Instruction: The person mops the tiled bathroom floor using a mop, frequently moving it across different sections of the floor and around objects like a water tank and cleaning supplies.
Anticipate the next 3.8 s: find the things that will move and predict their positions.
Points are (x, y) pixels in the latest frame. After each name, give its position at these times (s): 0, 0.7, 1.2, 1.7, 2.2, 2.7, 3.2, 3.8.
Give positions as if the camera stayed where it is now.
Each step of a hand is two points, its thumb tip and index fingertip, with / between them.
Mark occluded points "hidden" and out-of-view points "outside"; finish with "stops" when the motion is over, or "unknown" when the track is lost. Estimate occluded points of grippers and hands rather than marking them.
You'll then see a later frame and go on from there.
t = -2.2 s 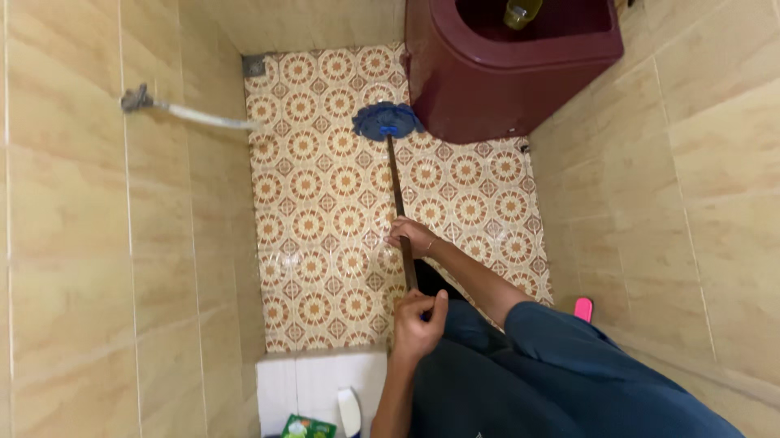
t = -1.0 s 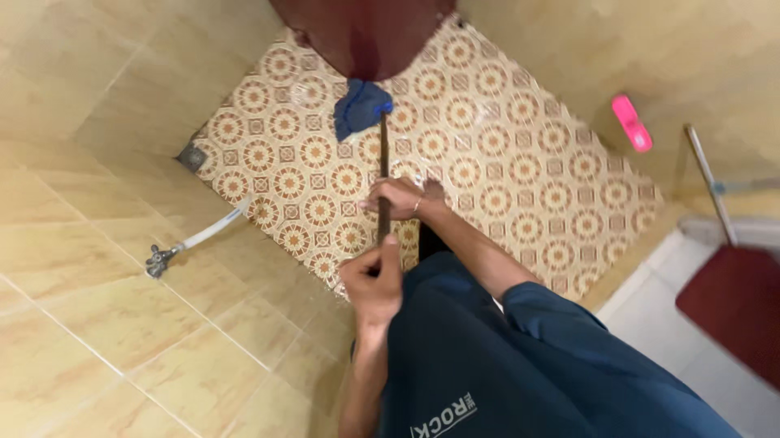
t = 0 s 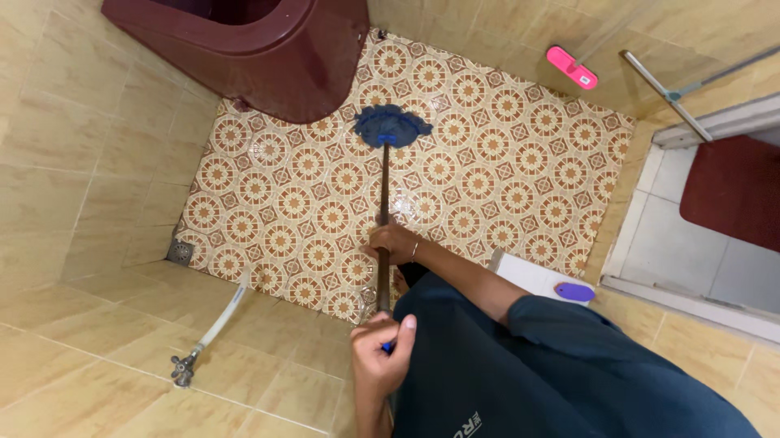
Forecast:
blue mop with brown handle: (385, 192) (389, 107) (382, 236) (336, 353) (294, 282) (222, 193) (298, 225) (453, 311)
left hand: (411, 316)/(396, 344) (401, 190)/(403, 219) (419, 371)/(424, 398) outside (348, 411)/(378, 430) (268, 248)/(301, 261) (371, 295)/(409, 304) outside
right hand: (364, 251)/(386, 254) (374, 173)/(392, 174) (381, 289)/(391, 288) (376, 395)/(380, 383) (357, 322)/(356, 316) (305, 221)/(307, 214) (378, 248)/(376, 243) (534, 351)/(528, 342)

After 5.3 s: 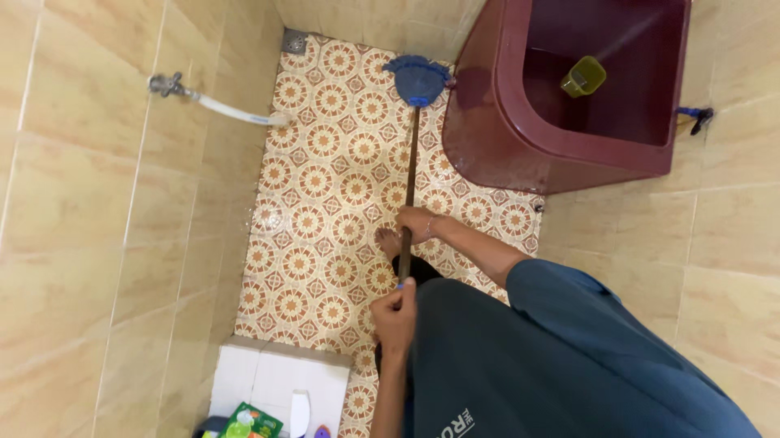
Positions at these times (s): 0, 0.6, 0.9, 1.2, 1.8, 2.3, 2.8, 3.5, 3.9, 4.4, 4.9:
blue mop with brown handle: (412, 161) (356, 348) (353, 359) (372, 308) (428, 137) (451, 124) (414, 265) (374, 403) (366, 315) (379, 142) (366, 137)
left hand: (409, 280)/(409, 312) outside outside outside (452, 239)/(446, 262) (507, 250)/(477, 262) outside outside outside (453, 246)/(441, 260) (422, 241)/(419, 257)
right hand: (402, 242)/(411, 236) (314, 416)/(336, 401) (327, 432)/(329, 428) (336, 384)/(354, 377) (405, 211)/(422, 208) (431, 193)/(437, 191) (383, 310)/(395, 304) (371, 426)/(397, 414) (369, 349)/(390, 343) (387, 204)/(398, 197) (380, 210)/(393, 197)

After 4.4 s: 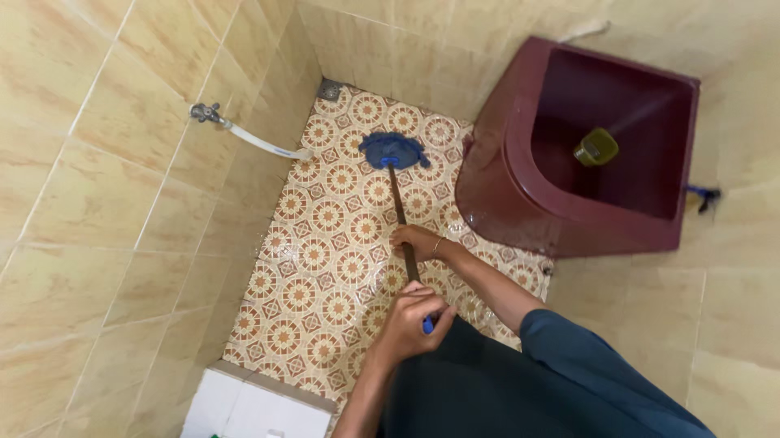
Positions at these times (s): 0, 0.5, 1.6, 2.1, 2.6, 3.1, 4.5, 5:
blue mop with brown handle: (397, 198) (386, 191) outside (316, 364) (343, 219) (381, 255) outside outside
left hand: (455, 309)/(441, 321) (426, 298)/(420, 313) outside outside (333, 341)/(319, 370) (370, 374)/(367, 401) outside outside
right hand: (396, 254)/(408, 249) (389, 257)/(403, 246) outside (322, 414)/(328, 416) (339, 277)/(348, 277) (374, 298)/(379, 300) outside outside

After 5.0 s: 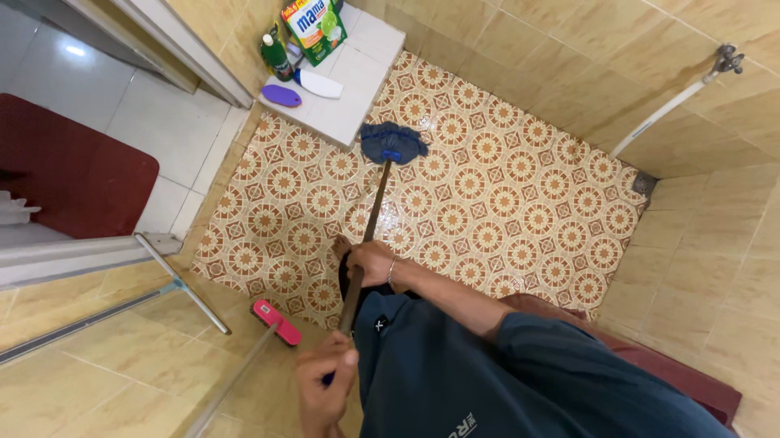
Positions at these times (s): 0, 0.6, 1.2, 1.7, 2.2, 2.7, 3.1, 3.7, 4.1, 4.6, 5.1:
blue mop with brown handle: (377, 204) (385, 81) (382, 60) (413, 150) (355, 216) (384, 227) (485, 256) (612, 301) (687, 294) (735, 256) (725, 207)
left hand: (350, 349)/(340, 382) (327, 158)/(320, 176) (253, 84)/(228, 102) (272, 121)/(245, 124) (206, 175)/(190, 156) (224, 230)/(220, 202) (372, 261)/(360, 236) (563, 345)/(540, 320) (646, 323)/(630, 293) (744, 228)/(723, 205) (727, 157)/(718, 132)
right hand: (353, 278)/(360, 271) (349, 156)/(352, 156) (310, 106)/(314, 104) (335, 142)/(342, 139) (312, 177)/(310, 186) (338, 199)/(337, 209) (421, 222)/(419, 231) (528, 265)/(531, 280) (605, 263)/(601, 269) (654, 216)/(655, 222) (632, 167)/(631, 173)

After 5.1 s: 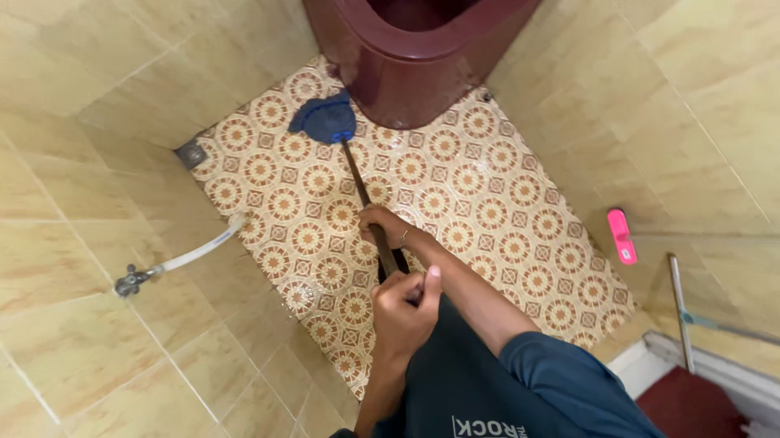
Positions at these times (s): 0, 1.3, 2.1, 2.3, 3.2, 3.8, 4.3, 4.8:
blue mop with brown handle: (357, 179) (419, 267) (467, 328) (462, 332) (484, 277) (532, 217) (487, 279) (465, 299)
left hand: (435, 268)/(426, 293) outside outside outside outside (569, 356)/(541, 363) outside outside
right hand: (366, 234)/(374, 231) (411, 319)/(422, 318) (414, 345)/(426, 352) (402, 337)/(413, 349) (421, 306)/(435, 315) (471, 262)/(481, 266) (417, 304)/(429, 314) (404, 336)/(419, 340)

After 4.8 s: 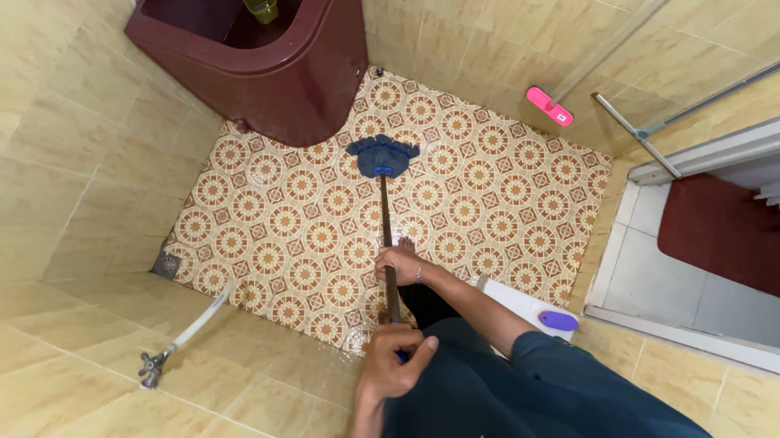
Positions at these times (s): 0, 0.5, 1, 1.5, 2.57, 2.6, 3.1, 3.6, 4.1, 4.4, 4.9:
blue mop with brown handle: (385, 213) (367, 154) (368, 90) (354, 107) (347, 200) (348, 197) (390, 118) (388, 107) (364, 163) (371, 163) (411, 104)
left hand: (434, 340)/(416, 359) (383, 216)/(381, 239) (402, 130)/(392, 157) (372, 169)/(361, 194) (339, 361)/(317, 346) (341, 357)/(319, 343) (392, 238)/(369, 233) (386, 211)/(367, 211) (337, 291)/(312, 279) (346, 288)/(321, 278) (408, 208)/(391, 204)
right hand: (382, 277)/(394, 273) (360, 210)/(373, 206) (368, 160)/(377, 153) (353, 169)/(359, 169) (336, 235)/(345, 241) (337, 234)/(346, 239) (368, 171)/(377, 176) (363, 159)/(370, 165) (336, 200)/(344, 208) (343, 200)/(350, 209) (377, 153)/(383, 159)

